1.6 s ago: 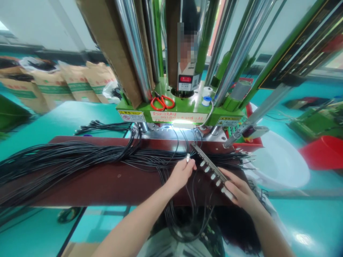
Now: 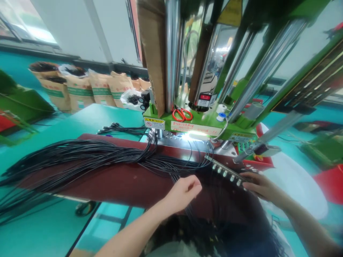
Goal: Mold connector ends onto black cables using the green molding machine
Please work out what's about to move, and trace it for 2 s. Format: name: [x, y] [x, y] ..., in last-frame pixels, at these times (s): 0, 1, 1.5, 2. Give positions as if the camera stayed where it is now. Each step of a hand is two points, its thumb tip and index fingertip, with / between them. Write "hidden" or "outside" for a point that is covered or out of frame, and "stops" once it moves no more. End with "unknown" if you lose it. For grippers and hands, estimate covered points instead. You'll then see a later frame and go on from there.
metal connector jig bar: [227, 171] [199, 156] hidden hidden
bunch of black cables: [206, 207] [188, 183] stops
bunch of black cables: [185, 163] [191, 167] [194, 167] [196, 169]
left hand: [200, 187]/[199, 193] [190, 142]/[188, 142] [199, 134]/[203, 135] [200, 137]/[202, 137]
right hand: [242, 182]/[238, 177] [209, 148]/[207, 145] [202, 150]/[196, 146] [203, 151]/[199, 148]

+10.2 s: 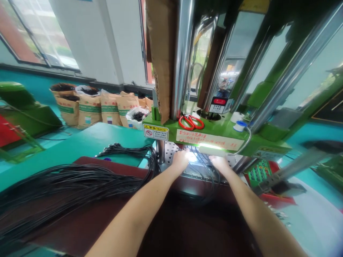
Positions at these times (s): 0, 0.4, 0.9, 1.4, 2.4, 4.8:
bunch of black cables: [206, 182] [207, 182] [207, 183] [208, 183] [208, 182] [209, 212]
left hand: [185, 156]/[186, 152] [196, 155]/[192, 152] [193, 153]/[193, 152] [197, 155]/[197, 155] [197, 158]/[198, 150] [126, 251]/[122, 237]
right hand: [209, 155]/[210, 156] [207, 156]/[205, 153] [206, 153]/[203, 152] [203, 157]/[201, 154] [199, 158]/[199, 151] unknown

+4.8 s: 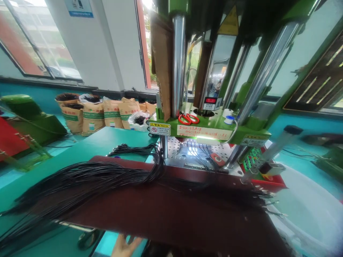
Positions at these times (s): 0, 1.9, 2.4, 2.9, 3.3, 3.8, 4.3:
bunch of black cables: hidden hidden hidden [257, 203] [264, 206] [256, 195] [260, 233]

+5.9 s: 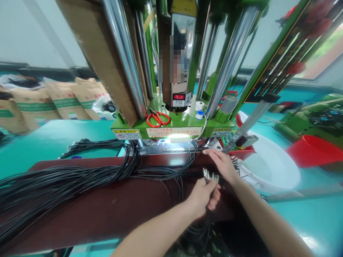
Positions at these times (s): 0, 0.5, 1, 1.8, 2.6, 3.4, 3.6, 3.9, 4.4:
metal connector jig bar: [181, 151] [186, 154] [223, 176] [226, 172] [223, 174] [220, 174] [216, 174] [220, 174] [216, 177]
bunch of black cables: [206, 214] [202, 211] [206, 218] [204, 220] [203, 228] stops
left hand: [218, 177]/[218, 186] [213, 176]/[208, 180] [223, 188]/[217, 190] [210, 171]/[209, 176] [221, 187]/[216, 190] [219, 181]/[212, 186] [217, 181]/[211, 187] [202, 170]/[206, 175] [212, 179]/[208, 183]
right hand: [211, 153]/[204, 152] [209, 161]/[202, 157] [230, 181]/[227, 189] [229, 183]/[224, 175] [228, 186]/[220, 176] [229, 187]/[221, 179] [225, 190]/[219, 179] [229, 187]/[222, 178] [228, 189]/[220, 181]

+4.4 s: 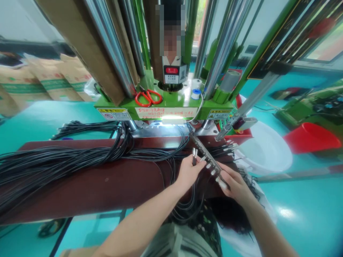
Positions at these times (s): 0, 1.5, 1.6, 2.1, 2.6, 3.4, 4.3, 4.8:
metal connector jig bar: [208, 158] [206, 160] [209, 161] [207, 163] [209, 164] [184, 143] stops
bunch of black cables: [193, 201] [192, 200] [194, 200] [193, 201] [194, 202] [196, 175] [194, 169] [193, 171]
left hand: [205, 161]/[201, 165] [194, 151]/[195, 161] [193, 151]/[193, 162] [194, 151]/[188, 164] [197, 155]/[194, 162] [170, 170]/[171, 175] [165, 141]/[164, 144] [165, 141]/[163, 144]
right hand: [220, 170]/[213, 163] [219, 172]/[212, 164] [221, 171]/[213, 164] [219, 174]/[210, 165] [222, 179]/[215, 169] [200, 140]/[194, 141] [199, 134]/[196, 135] [200, 134]/[198, 136]

